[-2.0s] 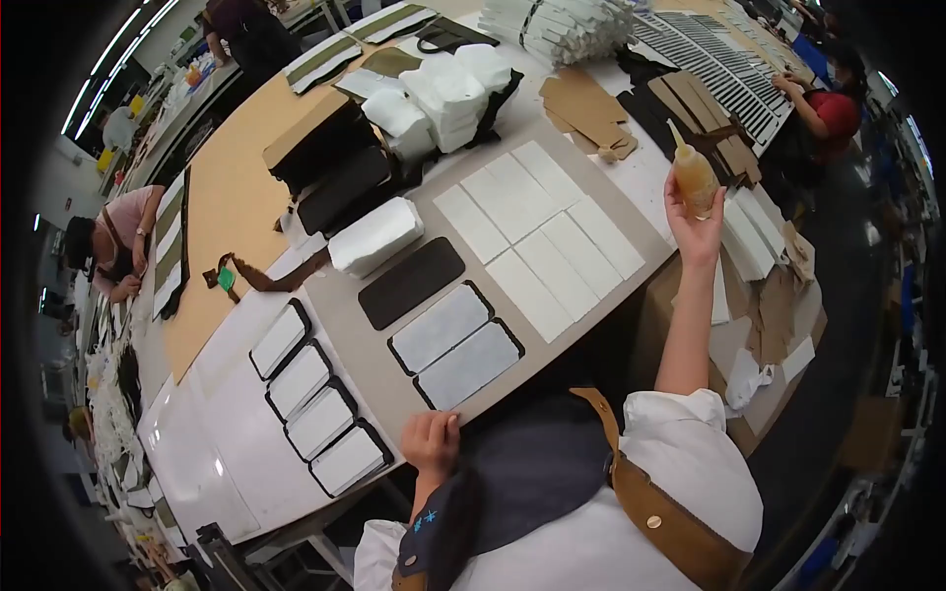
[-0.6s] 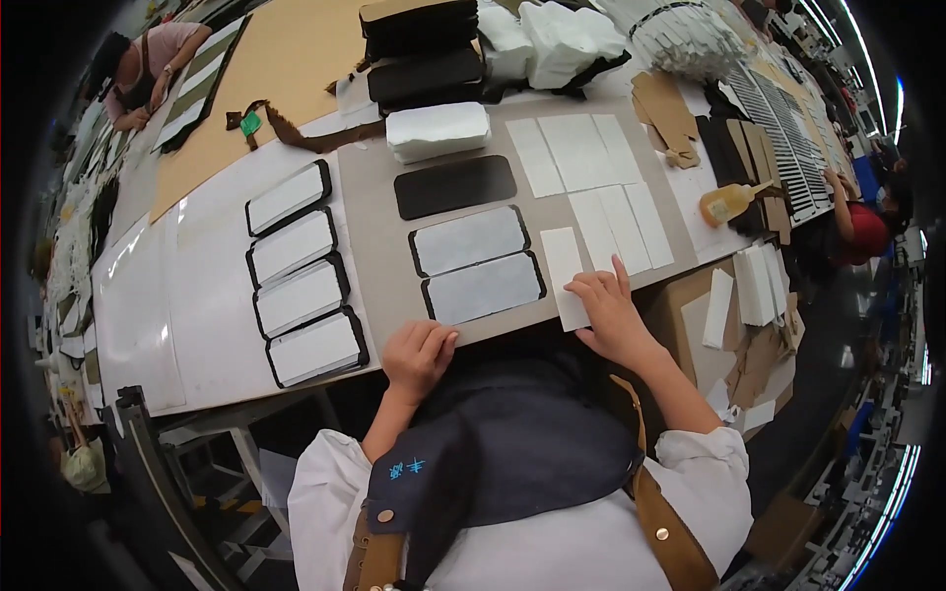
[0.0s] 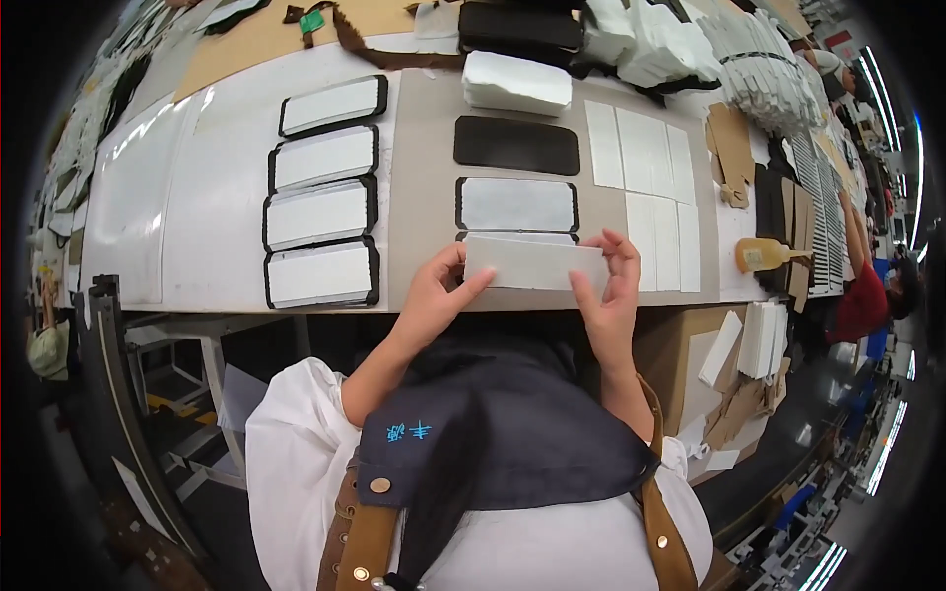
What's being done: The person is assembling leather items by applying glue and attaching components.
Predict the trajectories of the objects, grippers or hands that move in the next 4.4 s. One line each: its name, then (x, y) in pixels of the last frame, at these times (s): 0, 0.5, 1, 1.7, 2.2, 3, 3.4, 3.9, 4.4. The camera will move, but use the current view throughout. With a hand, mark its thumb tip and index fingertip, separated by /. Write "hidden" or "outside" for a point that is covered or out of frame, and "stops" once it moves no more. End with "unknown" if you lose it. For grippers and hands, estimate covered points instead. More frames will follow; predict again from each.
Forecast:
white rectangular strip: (535, 266) (512, 259) stops
left hand: (491, 274)/(490, 260) (479, 267)/(481, 255) (449, 281)/(450, 261) (450, 278)/(454, 262) (450, 277)/(452, 256) (453, 277)/(459, 253) (465, 281)/(465, 256) (461, 280)/(460, 256) (457, 280)/(458, 255)
right hand: (570, 273)/(607, 230) (539, 283)/(540, 225) (548, 288)/(550, 238) (544, 288)/(542, 237) (545, 287)/(542, 237) (545, 288)/(542, 238) (555, 281)/(553, 238) (571, 261)/(560, 242) (571, 262)/(568, 235)

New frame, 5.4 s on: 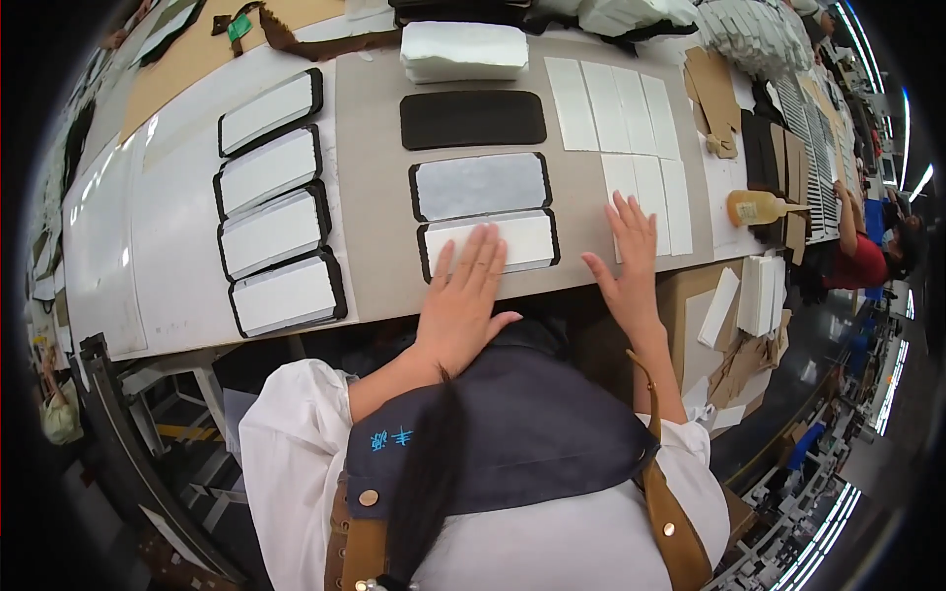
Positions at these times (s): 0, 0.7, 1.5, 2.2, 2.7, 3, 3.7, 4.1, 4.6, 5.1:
white rectangular strip: (619, 189) (621, 228) (494, 239) (474, 182) (473, 183) (472, 184) (476, 186) stops
left hand: (515, 314)/(498, 237) (513, 315)/(509, 238) (460, 244)/(460, 231) (414, 229)/(411, 200) (416, 229)/(414, 201) (415, 223)/(413, 192) (421, 220)/(422, 189) (420, 219)/(421, 189) (418, 218)/(421, 186) (490, 236)/(463, 171)
right hand: (582, 257)/(610, 201) (614, 287)/(622, 249) (525, 257)/(570, 182) (515, 204)/(509, 155) (512, 204)/(506, 158) (512, 204)/(504, 158) (537, 179)/(525, 153) (540, 179)/(526, 161) (538, 180)/(526, 158) (484, 240)/(480, 176)

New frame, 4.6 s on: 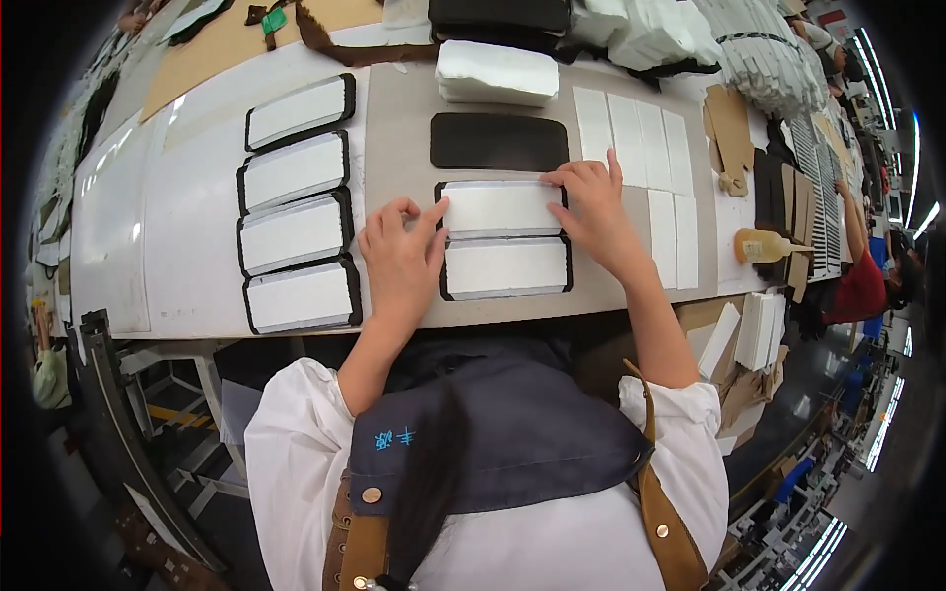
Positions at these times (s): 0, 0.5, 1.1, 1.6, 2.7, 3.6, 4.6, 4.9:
white rectangular strip: (507, 267) (507, 267) (507, 267) (507, 267) (320, 288) (302, 297) stops
white rectangular strip: (503, 208) (503, 207) (503, 207) (501, 207) (286, 236) stops
black leather panel with gray lining: (507, 269) (507, 269) (507, 269) (507, 269) (321, 290) (302, 297) stops
black leather panel with gray lining: (503, 210) (503, 210) (503, 210) (502, 208) (287, 237) stops
plain black leather piece: (500, 142) (500, 142) (500, 142) (500, 142) (500, 142) (495, 140) (502, 234) (506, 229)
left hand: (438, 234)/(444, 203) (506, 257)/(486, 192) (453, 254)/(437, 221) (457, 252)/(441, 232) (268, 285)/(236, 264) (460, 270)/(471, 257) (454, 244)/(452, 227) (452, 231)/(437, 233)
right hand: (556, 206)/(547, 185) (500, 260)/(502, 198) (568, 212)/(571, 177) (561, 179)/(567, 174) (324, 207)/(333, 191) (480, 163)/(487, 144) (542, 215)/(559, 194) (551, 216)/(573, 219)

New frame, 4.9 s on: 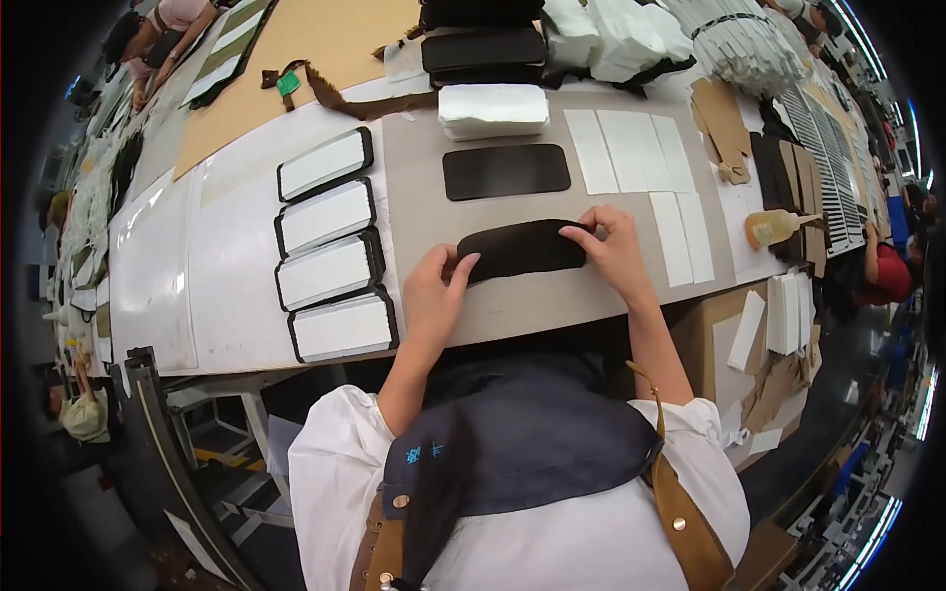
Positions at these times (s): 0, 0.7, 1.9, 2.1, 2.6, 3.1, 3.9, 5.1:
glue squeeze bottle: (773, 228) (773, 228) (773, 228) (773, 228) (773, 228) (773, 228) (765, 212) (675, 204)
plain black leather piece: (522, 248) (522, 238) (522, 285) stops
plain black leather piece: (522, 251) (521, 241) (515, 227) stops
left hand: (473, 257)/(461, 260) (474, 243)/(454, 260) (470, 273)/(452, 290) (473, 273)/(454, 288) (467, 273)/(451, 264) (503, 265)/(469, 212) (465, 252)/(446, 219) (476, 254)/(465, 224)
right hand: (563, 232)/(584, 232) (566, 216)/(579, 225) (566, 255)/(586, 266) (569, 251)/(588, 262) (570, 253)/(589, 239) (542, 262)/(569, 201) (779, 227)/(762, 207) (688, 201)/(713, 177)

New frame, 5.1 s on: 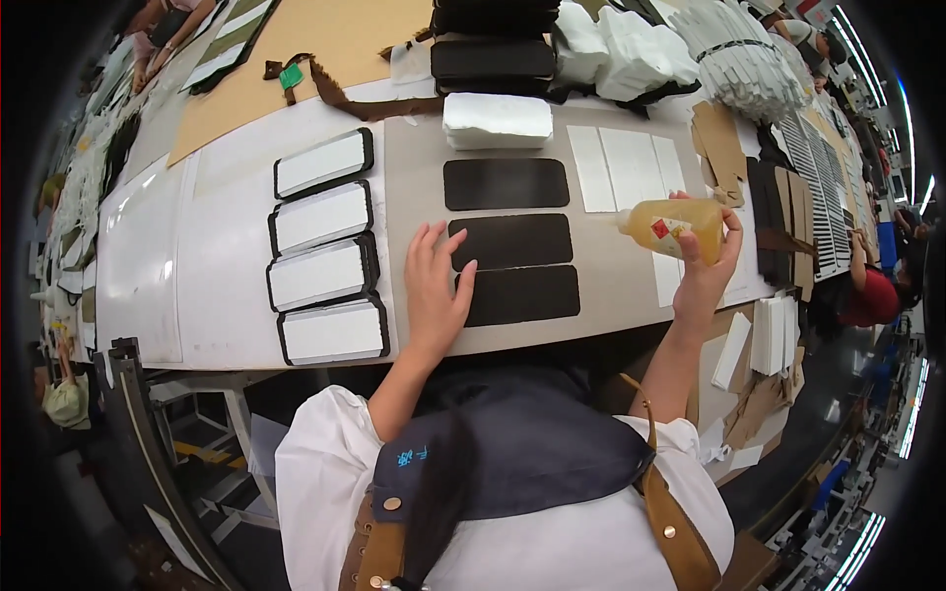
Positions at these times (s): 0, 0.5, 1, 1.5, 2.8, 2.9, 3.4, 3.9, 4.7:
glue squeeze bottle: (673, 229) (670, 227) (657, 235) (652, 236) (639, 250) (639, 250) (636, 251) (607, 253) (520, 242)
right hand: (685, 227)/(710, 202) (714, 227)/(690, 211) (692, 231)/(677, 217) (672, 238)/(682, 221) (651, 250)/(677, 236) (650, 251)/(677, 237) (643, 254)/(676, 239) (610, 256)/(651, 234) (529, 251)/(572, 203)

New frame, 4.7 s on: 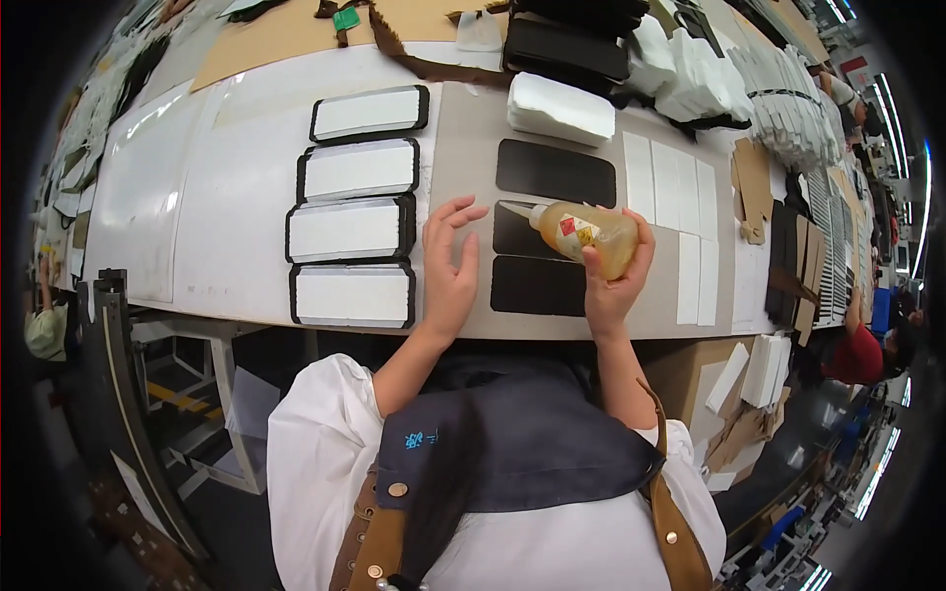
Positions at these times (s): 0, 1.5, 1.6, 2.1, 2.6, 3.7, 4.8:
glue squeeze bottle: (585, 236) (659, 194) (687, 197) (686, 208) (684, 225) (655, 320) (676, 293)
right hand: (580, 246)/(626, 208) (702, 197)/(667, 172) (729, 201)/(695, 174) (708, 205)/(709, 183) (703, 221)/(702, 194) (651, 327)/(693, 320) (702, 309)/(696, 283)

